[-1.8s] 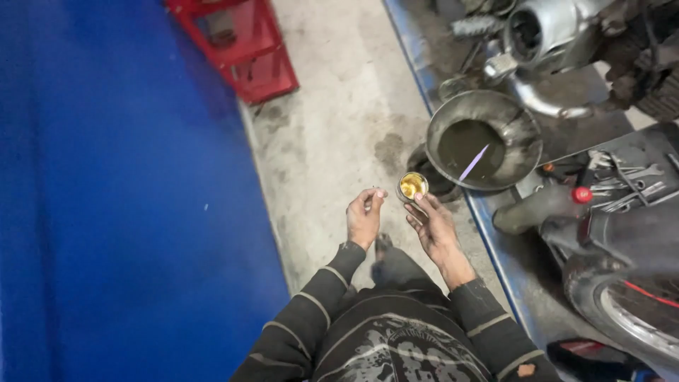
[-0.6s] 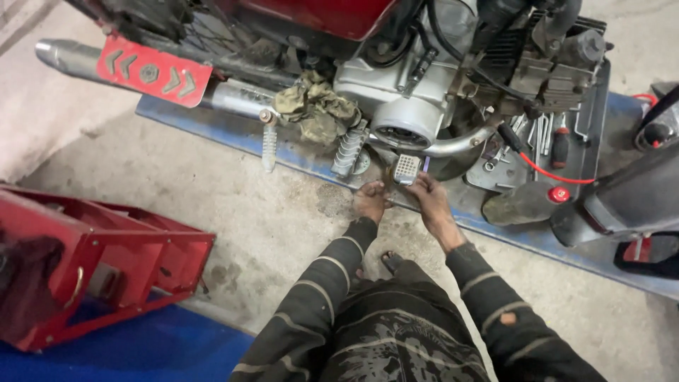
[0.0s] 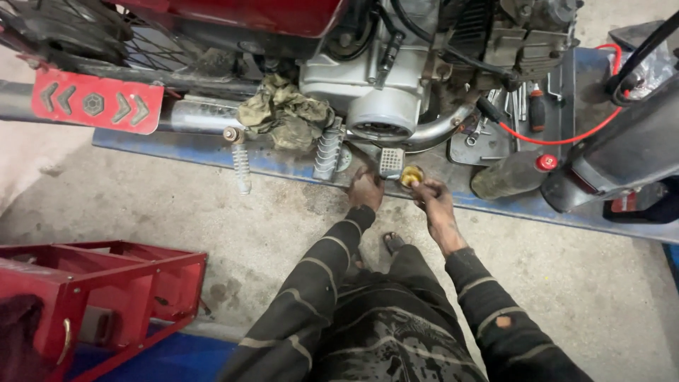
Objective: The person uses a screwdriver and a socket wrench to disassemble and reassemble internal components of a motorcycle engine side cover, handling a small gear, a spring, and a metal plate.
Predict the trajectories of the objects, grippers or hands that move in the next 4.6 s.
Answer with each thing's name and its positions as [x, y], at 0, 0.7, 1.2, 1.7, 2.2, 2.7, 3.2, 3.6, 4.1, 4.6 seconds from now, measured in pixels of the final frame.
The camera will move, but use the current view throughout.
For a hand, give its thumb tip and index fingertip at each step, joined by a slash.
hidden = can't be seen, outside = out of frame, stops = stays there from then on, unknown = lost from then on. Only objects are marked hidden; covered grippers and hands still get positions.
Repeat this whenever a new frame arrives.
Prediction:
small tub of yellow grease: [411, 177] [414, 182] [401, 191] [410, 194] [416, 196] [421, 193] [419, 193] [415, 194] [438, 180] [436, 184]
left hand: [380, 176]/[377, 176] [386, 184]/[388, 189] [393, 179]/[398, 181] [405, 179]/[404, 175] [404, 179]/[408, 183] [412, 179]/[406, 181] [412, 176]/[408, 179] [410, 177]/[401, 181] [400, 177]/[397, 176] [424, 180]/[426, 180]
right hand: [413, 182]/[423, 181] [404, 195]/[420, 166] [406, 216]/[408, 196] [403, 217]/[398, 199] [406, 215]/[427, 185] [403, 214]/[417, 203] [403, 213]/[419, 198] [406, 209]/[421, 201] [427, 190]/[450, 163] [421, 197]/[456, 178]

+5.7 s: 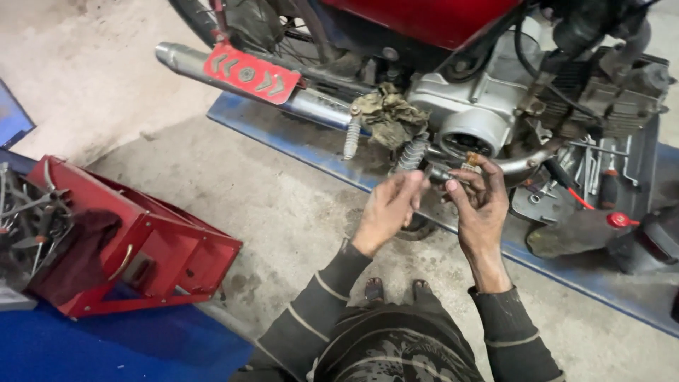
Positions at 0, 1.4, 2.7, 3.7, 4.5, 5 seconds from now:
small metal shaft with lever arm: [441, 173] [428, 183] [407, 174] [361, 186] [386, 179] [419, 183]
left hand: [413, 176]/[423, 185] [412, 198]/[423, 203] [392, 193]/[405, 196] [347, 199]/[359, 201] [369, 196]/[380, 200] [394, 196]/[403, 201]
right hand: [452, 183]/[477, 156] [456, 198]/[443, 170] [434, 188]/[426, 166] [389, 187]/[375, 170] [421, 182]/[410, 165] [455, 183]/[441, 161]

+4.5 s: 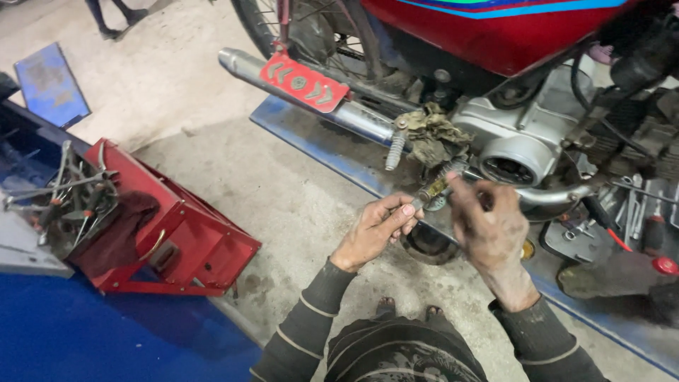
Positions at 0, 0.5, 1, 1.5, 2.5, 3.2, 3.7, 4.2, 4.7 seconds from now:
small metal shaft with lever arm: [431, 191] [464, 199] [486, 204] [485, 188] [491, 183] [496, 182] [507, 189] [506, 189] [491, 175]
left hand: [412, 206]/[421, 211] [438, 209]/[445, 215] [465, 204]/[469, 211] [460, 202]/[472, 207] [473, 196]/[482, 204] [475, 195]/[483, 201] [479, 197]/[481, 197] [474, 199]/[471, 200] [468, 191]/[470, 194]
right hand: [461, 200]/[454, 181] [497, 204]/[486, 180] [510, 219]/[499, 196] [508, 215]/[514, 185] [503, 209]/[513, 175] [489, 217]/[502, 178] [505, 237]/[512, 192] [476, 239]/[500, 187] [511, 247]/[505, 189]

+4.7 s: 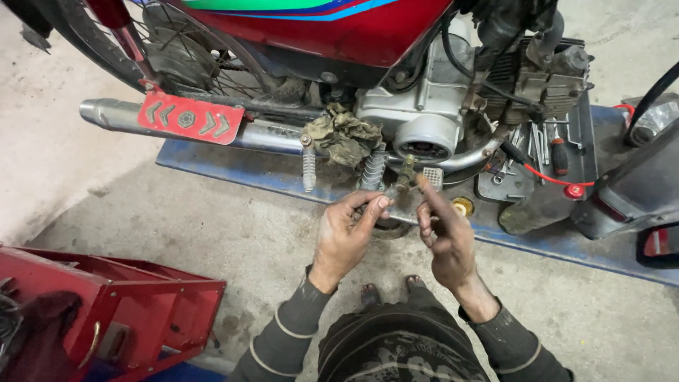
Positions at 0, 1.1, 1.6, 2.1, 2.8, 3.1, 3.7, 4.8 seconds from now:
small metal shaft with lever arm: [404, 178] [404, 209] [423, 200] [437, 212] [460, 205] [463, 198] [461, 212] [353, 218]
left hand: [387, 202]/[391, 203] [380, 219]/[384, 219] [404, 215]/[406, 214] [427, 229]/[433, 229] [437, 211]/[437, 208] [434, 206]/[434, 194] [450, 217]/[443, 207] [354, 229]/[354, 223]
right hand: [443, 248]/[423, 183] [427, 220]/[408, 195] [445, 219]/[435, 197] [470, 222]/[455, 202] [472, 233]/[458, 198] [474, 222]/[469, 185] [479, 225]/[496, 198] [345, 146]/[347, 152]

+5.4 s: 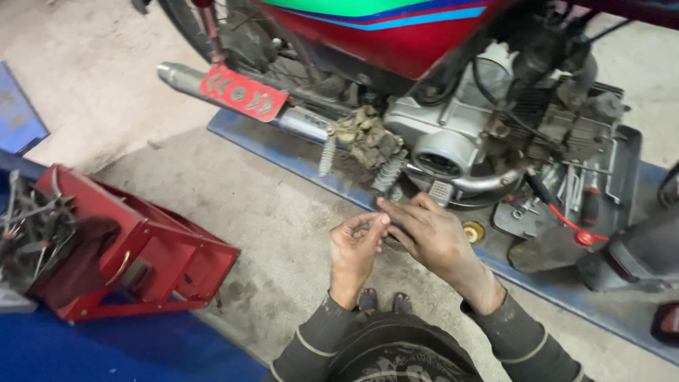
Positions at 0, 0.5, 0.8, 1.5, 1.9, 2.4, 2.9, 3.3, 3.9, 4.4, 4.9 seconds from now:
small metal shaft with lever arm: [413, 227] [464, 245] [495, 242] [496, 237] [492, 233] [475, 224] [474, 230] [485, 223] [503, 210] [496, 174] [487, 165]
left hand: [386, 218]/[383, 217] [457, 252]/[450, 239] [428, 236]/[423, 238] [438, 216]/[432, 216] [437, 221]/[438, 214] [451, 218]/[446, 214] [462, 222]/[456, 221] [474, 227]/[467, 225] [452, 208]/[453, 203] [439, 157]/[429, 155] [434, 159]/[431, 158]
right hand: [387, 228]/[380, 209] [463, 246]/[462, 236] [494, 243]/[497, 236] [493, 241]/[498, 231] [491, 236]/[494, 229] [481, 229]/[484, 222] [478, 226]/[484, 222] [484, 221]/[489, 219] [535, 213]/[535, 213] [524, 169]/[519, 165] [507, 155]/[502, 156]

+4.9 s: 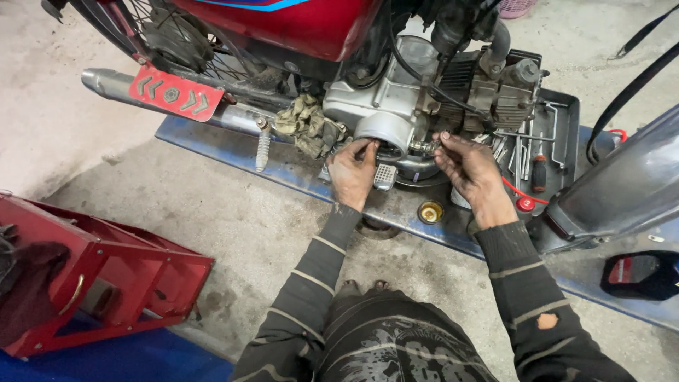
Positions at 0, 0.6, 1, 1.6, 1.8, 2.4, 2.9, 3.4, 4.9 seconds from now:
crumpled olive rag: [309, 125] [309, 125] [309, 125] [309, 125] [309, 125] [309, 125] [306, 122] [323, 120] [320, 147]
plastic bottle with red cap: [520, 210] [520, 210] [520, 210] [520, 210] [520, 210] [520, 210] [520, 210] [520, 210] [502, 224]
left hand: [375, 146]/[372, 145] [371, 137]/[346, 122] [370, 137]/[349, 125] [370, 136]/[350, 126] [368, 136]/[350, 125] [360, 137]/[342, 114] [318, 133]/[310, 118] [327, 128]/[320, 122] [436, 233]/[427, 200]
right hand: [442, 134]/[439, 136] [438, 131]/[439, 140] [432, 142]/[433, 147] [432, 133]/[433, 138] [433, 131]/[433, 135] [445, 142]/[440, 152] [333, 150]/[334, 132] [330, 138]/[336, 143] [470, 218]/[502, 232]

